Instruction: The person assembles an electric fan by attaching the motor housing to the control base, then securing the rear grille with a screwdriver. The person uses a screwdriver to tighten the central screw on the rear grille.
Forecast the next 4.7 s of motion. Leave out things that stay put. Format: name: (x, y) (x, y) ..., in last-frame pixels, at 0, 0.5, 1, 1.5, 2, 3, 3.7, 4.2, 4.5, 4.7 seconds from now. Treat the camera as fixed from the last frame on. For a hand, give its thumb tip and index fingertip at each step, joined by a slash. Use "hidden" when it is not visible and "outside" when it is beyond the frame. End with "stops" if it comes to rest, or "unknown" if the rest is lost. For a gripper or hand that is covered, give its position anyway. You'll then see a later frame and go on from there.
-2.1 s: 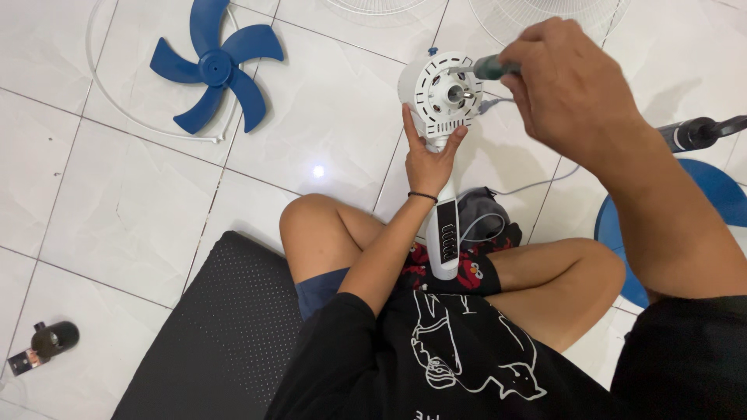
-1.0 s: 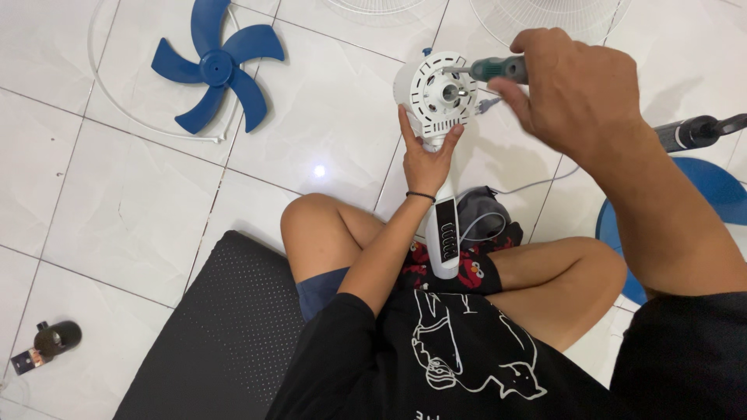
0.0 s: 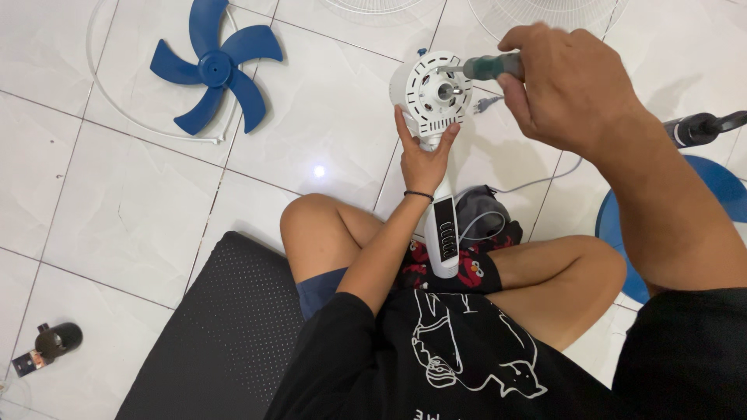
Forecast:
white fan motor housing with control panel: (433, 103) (431, 102) (433, 102) (431, 102) (435, 103) (435, 99) (395, 110) (402, 96) (414, 102) (423, 109)
green and grey screwdriver: (482, 68) (479, 64) (480, 65) (480, 69) (481, 71) (485, 70) (528, 67) (505, 106) (486, 115) (493, 119)
left hand: (455, 128)/(393, 109) (452, 128)/(391, 109) (455, 129)/(392, 108) (452, 127)/(390, 108) (457, 130)/(396, 107) (444, 123)/(395, 105) (434, 124)/(377, 114) (415, 127)/(353, 90) (426, 134)/(368, 102) (434, 141)/(379, 113)
right hand: (505, 83)/(513, 45) (497, 76)/(530, 55) (496, 74)/(516, 49) (501, 78)/(534, 55) (504, 95)/(506, 59) (505, 84)/(523, 58) (565, 79)/(585, 46) (540, 130)/(561, 106) (508, 143)/(525, 122) (513, 145)/(528, 128)

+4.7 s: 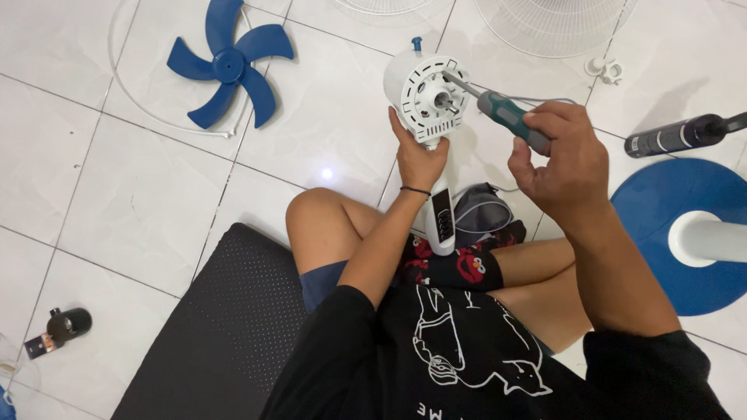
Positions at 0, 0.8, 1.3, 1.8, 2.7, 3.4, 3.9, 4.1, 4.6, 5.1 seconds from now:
white fan motor housing with control panel: (430, 105) (457, 110) (457, 108) (453, 108) stops
green and grey screwdriver: (498, 108) (529, 115) (535, 113) (524, 116) (516, 73) (495, 74) (497, 77) (527, 70) (514, 93) (514, 94)
left hand: (441, 137)/(386, 108) (469, 144)/(412, 111) (453, 136)/(416, 107) (448, 137)/(415, 109) (454, 132)/(413, 108) (450, 131)/(426, 116) (454, 131)/(425, 114) (455, 132)/(428, 116) (470, 144)/(407, 109) (464, 138)/(408, 107)
right hand: (518, 136)/(534, 117) (545, 142)/(563, 126) (554, 144)/(572, 124) (539, 141)/(560, 124) (499, 82)/(503, 55) (469, 80)/(474, 62) (469, 83)/(474, 63) (498, 63)/(506, 59) (482, 95)/(492, 77) (482, 95)/(494, 81)

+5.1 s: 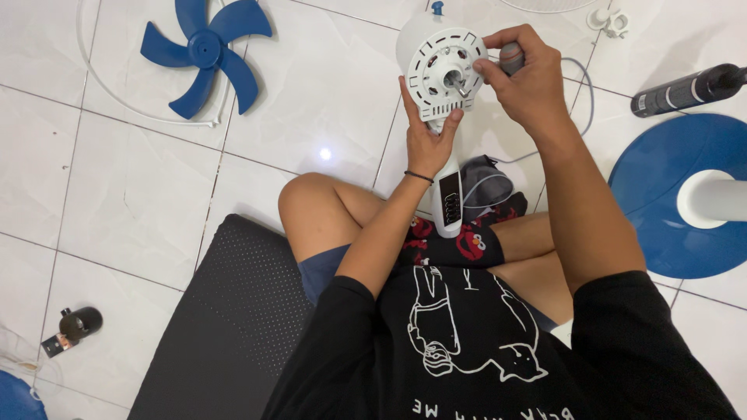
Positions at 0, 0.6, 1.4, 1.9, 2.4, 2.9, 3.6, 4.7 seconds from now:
green and grey screwdriver: (511, 60) (563, 47) (516, 69) (513, 70) (514, 70) (513, 70) (502, 73) (592, 106)
left hand: (458, 111)/(396, 81) (454, 109)/(393, 81) (458, 106)/(398, 76) (460, 107)/(397, 77) (458, 108)/(398, 78) (458, 108)/(398, 79) (460, 107)/(398, 78) (456, 121)/(413, 88)
right hand: (476, 62)/(488, 45) (600, 41)/outside (516, 102)/(569, 64) (513, 96)/(567, 61) (513, 97)/(567, 62) (513, 98)/(566, 62) (497, 101)/(541, 68) (627, 91)/(675, 72)

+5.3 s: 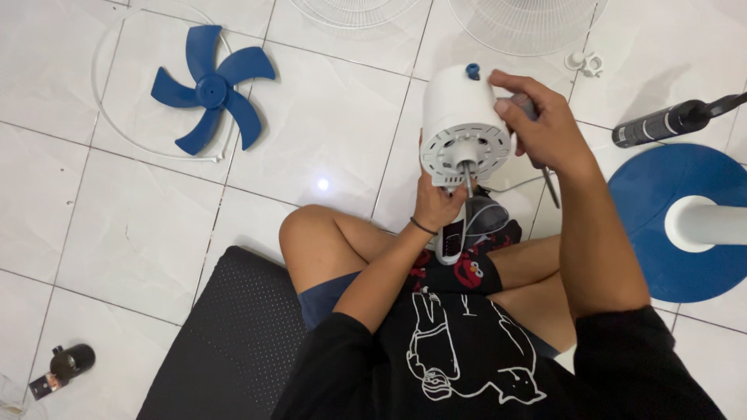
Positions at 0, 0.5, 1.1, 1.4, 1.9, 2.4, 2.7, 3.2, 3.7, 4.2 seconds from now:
white fan motor housing with control panel: (466, 140) (485, 140) (486, 137) (481, 136) (472, 132) (469, 131) (467, 131) (427, 127) (405, 130) (419, 127)
green and grey screwdriver: (528, 114) (536, 144) (542, 145) (536, 140) (524, 127) (525, 127) (528, 126) (558, 178) (537, 183) (537, 183)
left hand: (468, 181)/(448, 148) (475, 181)/(439, 126) (463, 167)/(442, 124) (470, 167)/(437, 125) (461, 154)/(435, 121) (470, 158)/(436, 124) (470, 158)/(449, 137) (435, 150)/(428, 144) (418, 147)/(419, 151) (429, 145)/(422, 143)
right hand: (497, 109)/(494, 81) (529, 126)/(516, 78) (511, 135)/(525, 113) (504, 129)/(515, 108) (493, 118)/(503, 100) (489, 122)/(499, 96) (497, 121)/(502, 93) (570, 145)/(584, 135) (577, 113)/(582, 113) (573, 90)/(575, 92)

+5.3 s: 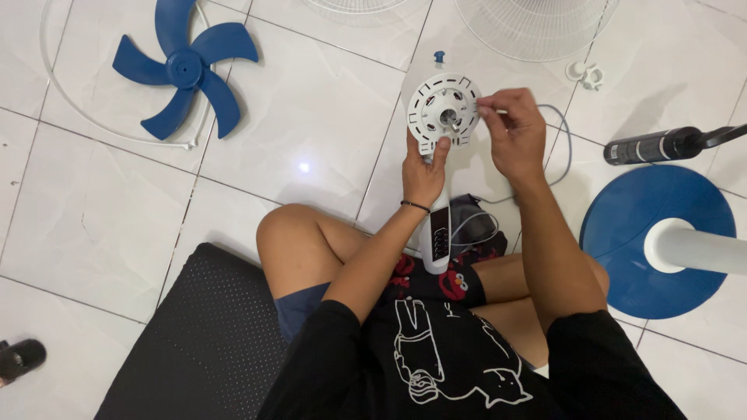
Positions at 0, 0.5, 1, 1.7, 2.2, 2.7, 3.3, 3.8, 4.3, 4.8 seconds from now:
left hand: (445, 139)/(416, 117) (474, 153)/(410, 118) (468, 149)/(417, 119) (465, 148)/(416, 116) (462, 149)/(409, 118) (461, 149)/(410, 117) stops
right hand: (483, 110)/(482, 102) (480, 115)/(479, 107) (483, 112)/(483, 103) (473, 116)/(475, 107) (475, 114)/(483, 102) (470, 110)/(485, 102) stops

